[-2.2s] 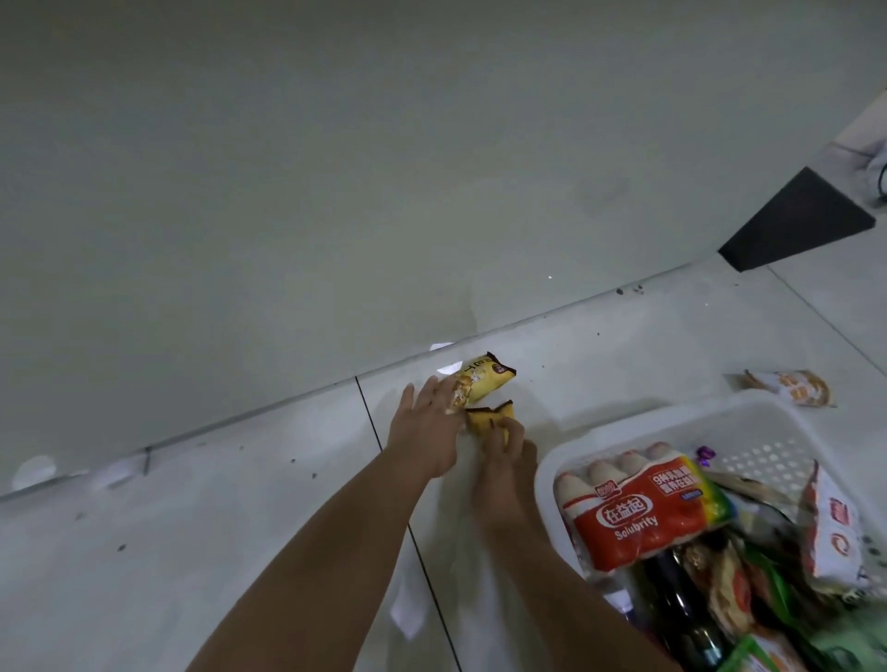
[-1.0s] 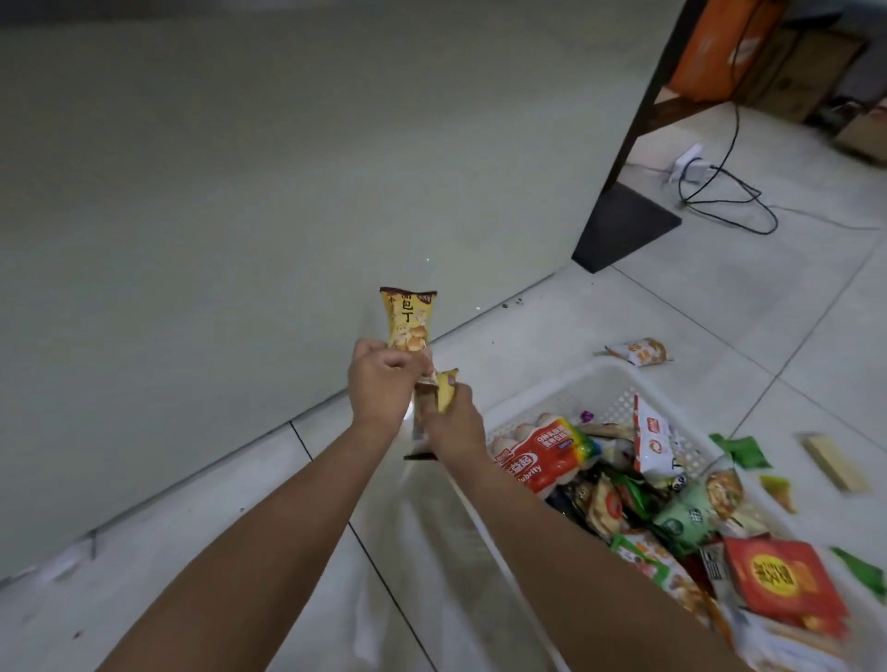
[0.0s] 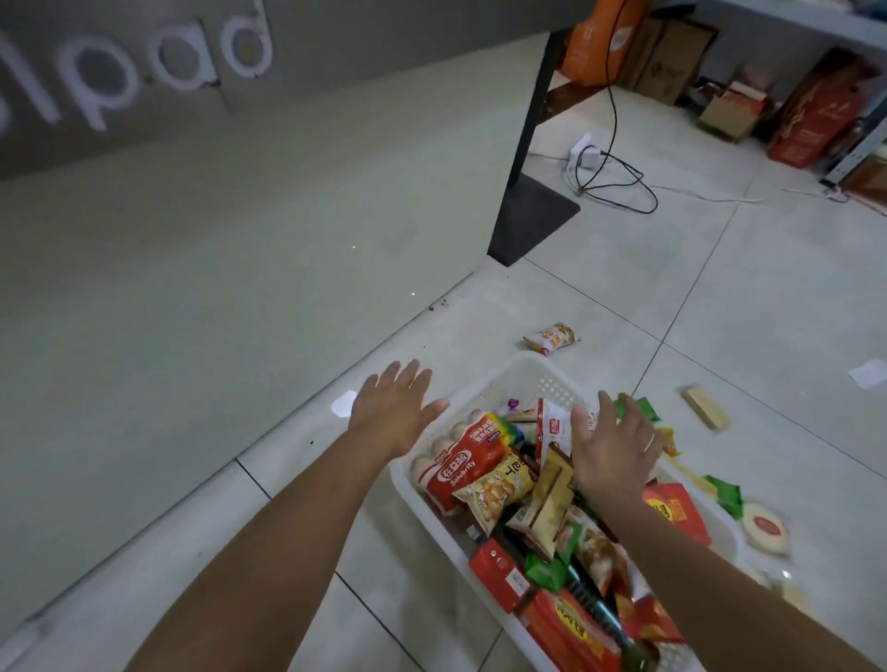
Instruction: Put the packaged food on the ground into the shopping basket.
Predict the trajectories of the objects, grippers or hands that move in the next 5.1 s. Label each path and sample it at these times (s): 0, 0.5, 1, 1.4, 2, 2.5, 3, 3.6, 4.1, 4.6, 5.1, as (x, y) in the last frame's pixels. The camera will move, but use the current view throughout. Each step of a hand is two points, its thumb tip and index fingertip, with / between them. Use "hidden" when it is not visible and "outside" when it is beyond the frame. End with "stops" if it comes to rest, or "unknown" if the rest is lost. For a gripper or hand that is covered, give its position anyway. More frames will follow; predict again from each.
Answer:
white and orange snack packet: (550, 338) (550, 338) (550, 338) (550, 338) (550, 338) (550, 338) (550, 338) (550, 338) (550, 338) (538, 330) (529, 314)
small green packet: (643, 410) (643, 410) (643, 410) (643, 410) (643, 410) (643, 410) (643, 410) (643, 410) (643, 410) (621, 402) (639, 380)
left hand: (445, 396)/(430, 366) outside unknown
right hand: (579, 407)/(603, 393) outside unknown

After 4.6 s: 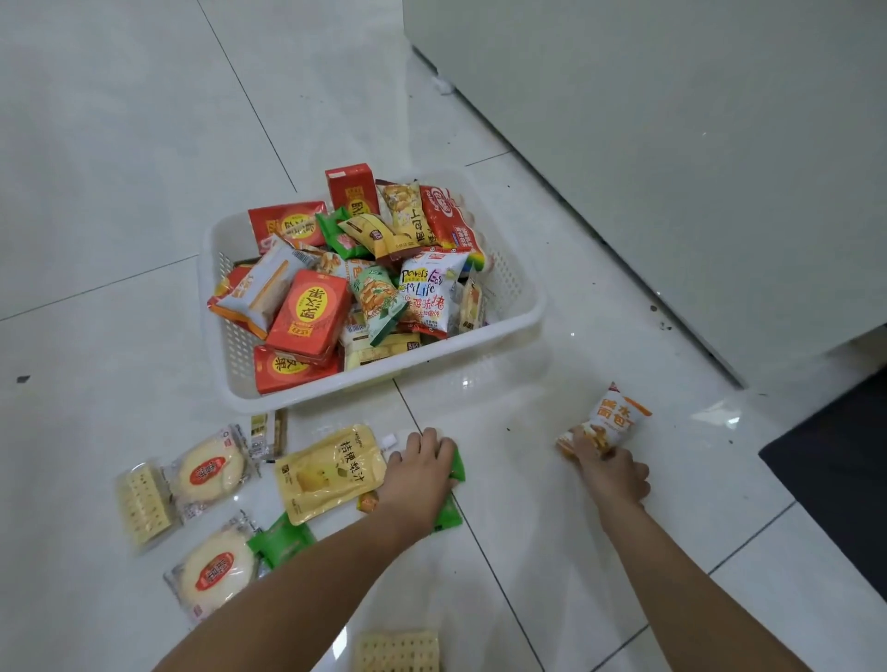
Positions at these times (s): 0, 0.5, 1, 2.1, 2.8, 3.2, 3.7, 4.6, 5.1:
white and orange snack packet: (606, 423) (604, 315) (489, 280) stops
small green packet: (455, 464) (446, 344) hidden hidden hidden hidden hidden hidden hidden
small green packet: (446, 514) (446, 514) (446, 514) (469, 444) hidden hidden hidden hidden hidden
yellow spouted pouch: (330, 470) (330, 470) (330, 470) (336, 435) (284, 265) stops
small green packet: (283, 540) (283, 540) (283, 540) (283, 540) (283, 540) (283, 540) (285, 538) (289, 365) (286, 372)
small orange-yellow snack sachet: (369, 503) (369, 503) (369, 503) (369, 503) (369, 503) (369, 503) (369, 503) (439, 310) (444, 318)
left hand: (455, 471)/(444, 439) (440, 362)/(431, 331) (362, 363)/(338, 310) (280, 524)/(297, 459) (309, 345)/(291, 299) (228, 457)/(178, 410) (278, 541)/(248, 497) (280, 389)/(274, 340) (318, 392)/(284, 343)
right hand: (575, 435)/(609, 459) (581, 327)/(605, 342) (501, 354)/(524, 343) (458, 456)/(474, 449) (501, 313)/(505, 310) (408, 442)/(421, 443) (366, 516)/(373, 483) (461, 325)/(453, 300) (462, 369)/(456, 315)

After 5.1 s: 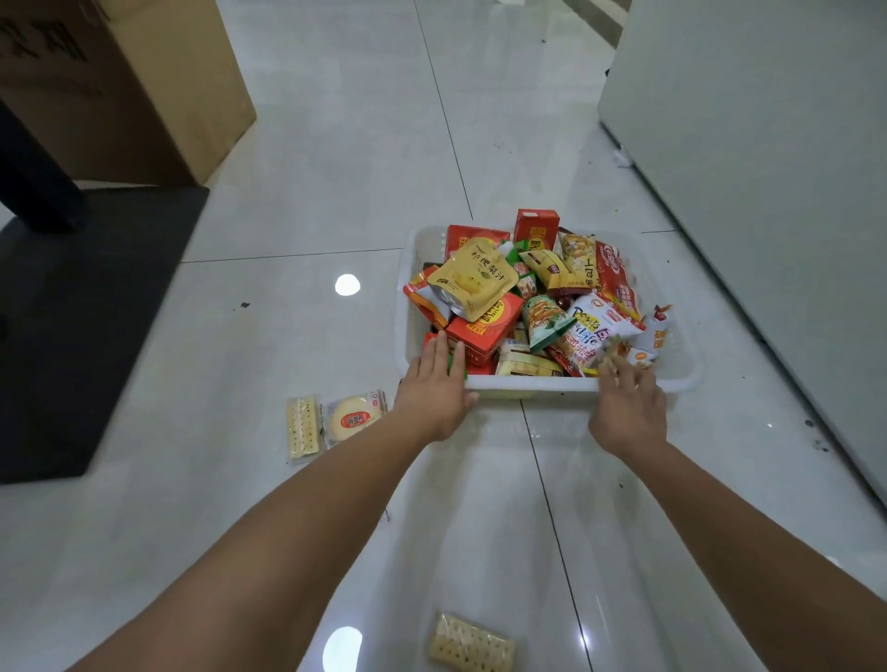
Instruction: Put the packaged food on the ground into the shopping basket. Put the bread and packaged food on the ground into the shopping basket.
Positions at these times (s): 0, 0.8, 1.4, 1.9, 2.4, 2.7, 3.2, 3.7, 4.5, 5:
round rice cracker in clear wrapper: (354, 510) (356, 514) (512, 236) (508, 283) stops
rectangular cracker pack: (471, 644) (458, 588) (622, 266) (572, 309) (567, 327) stops
round rice cracker in clear wrapper: (355, 418) (355, 418) (355, 418) (355, 418) (355, 418) (367, 418) (370, 425) (416, 274) (437, 313) (437, 313)
narrow clear-wrapped snack bar: (406, 402) (406, 402) (406, 402) (406, 402) (406, 402) (403, 391) (404, 439) (601, 288) (648, 355) (648, 355)
left hand: (474, 385)/(457, 336) (354, 545)/(338, 488) (514, 273)/(492, 203) (432, 301)/(407, 262) (356, 420)/(302, 385) (360, 430)/(359, 387) (364, 435)/(358, 407) (418, 305)/(401, 237) (379, 352)/(355, 317) (312, 450)/(291, 436)
right hand: (601, 410)/(608, 360) (452, 622)/(462, 570) (607, 259)/(645, 240) (553, 342)/(573, 331) (407, 444)/(410, 406) (389, 423)/(385, 405) (437, 454)/(404, 424) (584, 333)/(596, 295) (570, 389)/(577, 375) (426, 462)/(402, 428)

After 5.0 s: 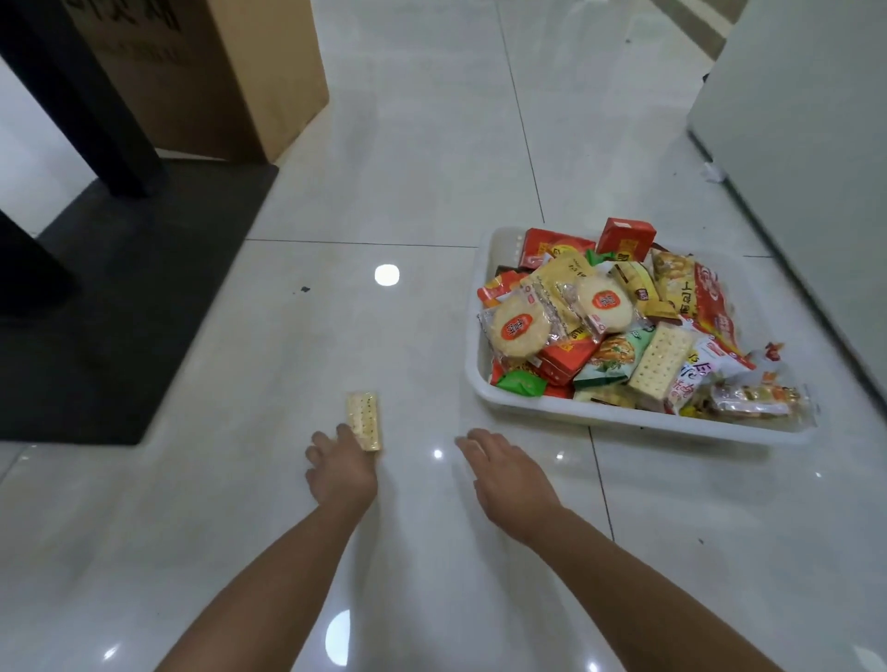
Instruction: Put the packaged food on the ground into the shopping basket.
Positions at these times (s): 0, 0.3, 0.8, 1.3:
rectangular cracker pack: (363, 420) (405, 408) (418, 414) (610, 303)
left hand: (364, 452)/(343, 434) (354, 432)/(365, 380) (381, 421)/(394, 397) (577, 315)/(592, 269)
right hand: (487, 485)/(463, 443) (469, 433)/(458, 386) (577, 454)/(563, 413) (669, 469)/(671, 424)

